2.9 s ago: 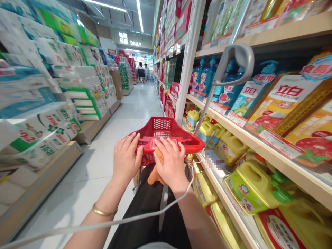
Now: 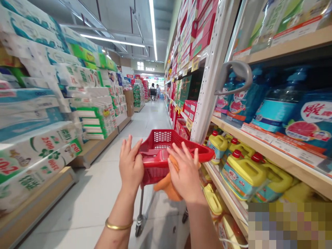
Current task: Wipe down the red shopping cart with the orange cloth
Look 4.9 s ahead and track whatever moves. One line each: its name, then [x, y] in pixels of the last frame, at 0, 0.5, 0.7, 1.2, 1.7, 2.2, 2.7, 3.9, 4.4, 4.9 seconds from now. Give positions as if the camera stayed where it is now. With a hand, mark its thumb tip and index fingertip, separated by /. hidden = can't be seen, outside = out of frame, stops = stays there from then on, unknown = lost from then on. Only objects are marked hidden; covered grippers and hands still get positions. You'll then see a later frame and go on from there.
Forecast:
orange cloth: [170, 181] [170, 184] [171, 178] [170, 171] [173, 183] [179, 179] [186, 179] [189, 166] [186, 166] [184, 167]
left hand: [138, 155]/[143, 139] [139, 155]/[142, 138] [140, 155]/[145, 140] [138, 156]/[142, 140] [145, 155]/[148, 142] [147, 156]/[153, 143] [148, 156]/[154, 144] [157, 156]/[159, 146] [159, 157]/[159, 145] [160, 158]/[160, 143]
right hand: [176, 158]/[173, 148] [180, 158]/[178, 147] [179, 156]/[177, 145] [174, 158]/[170, 149] [176, 157]/[173, 147] [188, 154]/[186, 145] [194, 154]/[194, 145] [181, 156]/[179, 146] [179, 157]/[176, 146] [176, 158]/[173, 146]

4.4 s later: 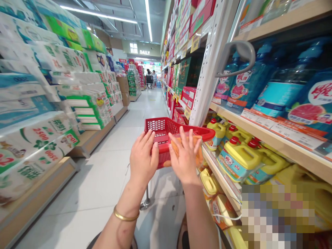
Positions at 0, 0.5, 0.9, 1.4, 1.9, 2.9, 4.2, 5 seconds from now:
red shopping cart: [165, 141] [165, 140] [163, 140] [164, 140] [165, 139] [166, 151] [165, 152] [169, 151]
orange cloth: [184, 152] [182, 154] [176, 155] [169, 158] [176, 150] [186, 164] [181, 160] [183, 159]
left hand: [156, 144]/[156, 133] [157, 145]/[157, 130] [153, 141]/[152, 127] [156, 141]/[156, 128] [154, 132]/[156, 125] [151, 144]/[153, 135] [154, 146]/[159, 142] [162, 136]/[157, 127]
right hand: [177, 144]/[174, 133] [174, 145]/[171, 133] [175, 140]/[173, 132] [168, 142]/[165, 133] [178, 131]/[177, 126] [184, 137]/[182, 132] [184, 136]/[187, 128] [193, 135]/[190, 129]

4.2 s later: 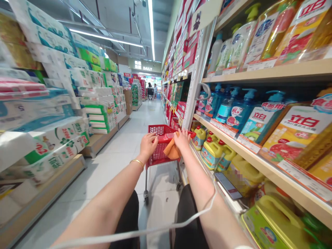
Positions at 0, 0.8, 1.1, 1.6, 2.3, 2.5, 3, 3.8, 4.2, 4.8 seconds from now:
left hand: [156, 138]/[159, 137] [161, 132]/[158, 128] [169, 132]/[165, 125] [175, 138]/[169, 128] [162, 132]/[157, 125] stops
right hand: [174, 133]/[177, 129] [180, 133]/[179, 130] [178, 133]/[180, 128] [181, 135]/[182, 129] [174, 135]/[174, 129] [175, 135]/[175, 129] [171, 137]/[170, 130] [178, 135]/[177, 129] [181, 135]/[182, 129] [170, 138]/[168, 131]

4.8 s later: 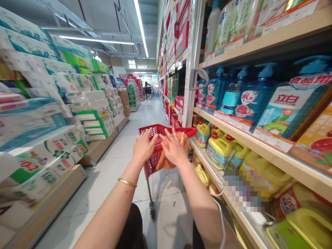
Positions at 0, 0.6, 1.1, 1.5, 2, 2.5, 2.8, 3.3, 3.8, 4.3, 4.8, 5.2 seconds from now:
red shopping cart: [160, 147] [160, 147] [161, 148] [162, 148] [161, 147] [160, 147] [160, 148] [157, 149] [154, 147] [149, 147] [147, 151] [149, 157]
orange cloth: [168, 156] [176, 153] [178, 153] [176, 154] [177, 152] [173, 152] [173, 158] [172, 157] [171, 155] [173, 158] [172, 165] [183, 154]
left hand: [157, 135]/[152, 129] [158, 136]/[153, 129] [160, 136]/[154, 128] [159, 136]/[153, 128] [160, 136]/[154, 128] [159, 136]/[154, 130] [160, 138]/[155, 131] [162, 140]/[156, 133] [164, 140]/[158, 132] [162, 135]/[164, 130] [153, 141]/[153, 140] [161, 144]/[160, 140]
right hand: [166, 140]/[164, 132] [180, 134]/[179, 128] [180, 135]/[179, 129] [178, 135]/[177, 129] [180, 135]/[179, 129] [173, 137]/[171, 132] [172, 138]/[169, 132] [174, 138]/[172, 131] [171, 139]/[170, 132] [170, 141]/[165, 135] [165, 148]/[162, 140] [178, 141]/[177, 137]

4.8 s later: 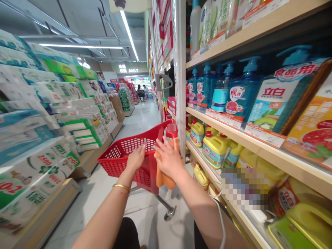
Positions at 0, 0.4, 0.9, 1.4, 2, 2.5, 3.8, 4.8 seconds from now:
red shopping cart: [139, 159] [141, 165] [146, 164] [146, 162] [147, 156] [147, 157] [142, 159] [148, 171]
orange cloth: [165, 172] [178, 158] [166, 173] [167, 166] [147, 185] [144, 186] [161, 188] [170, 221]
left hand: [145, 148]/[146, 146] [153, 150]/[153, 146] [145, 163]/[142, 155] [142, 159]/[140, 155] [133, 156]/[135, 152] [124, 168]/[125, 169] [134, 176]/[135, 173] [139, 202]/[139, 188]
right hand: [157, 154]/[154, 146] [171, 144]/[170, 140] [152, 164]/[150, 160] [150, 167]/[147, 159] [144, 168]/[142, 162] [133, 175]/[131, 170] [154, 174]/[156, 175] [166, 200]/[166, 200]

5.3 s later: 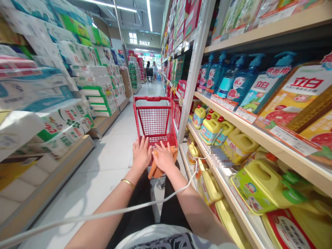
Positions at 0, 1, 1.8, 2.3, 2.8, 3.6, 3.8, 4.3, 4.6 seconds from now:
red shopping cart: [155, 129] [163, 137] [162, 137] [162, 136] stops
orange cloth: [160, 165] [171, 175] [167, 172] [165, 180] [164, 178] [170, 169] [164, 178] [165, 176] [170, 169]
left hand: [150, 147]/[148, 138] [154, 160]/[157, 149] [154, 158]/[152, 146] [155, 161]/[151, 147] [156, 162]/[150, 148] [157, 162]/[151, 148] unknown
right hand: [154, 152]/[152, 147] [173, 159]/[173, 164] [165, 160]/[165, 152] [164, 161]/[164, 154] [164, 161]/[164, 153] [162, 162]/[163, 152] [163, 161]/[164, 152] [164, 160]/[165, 153] [159, 162]/[161, 153]

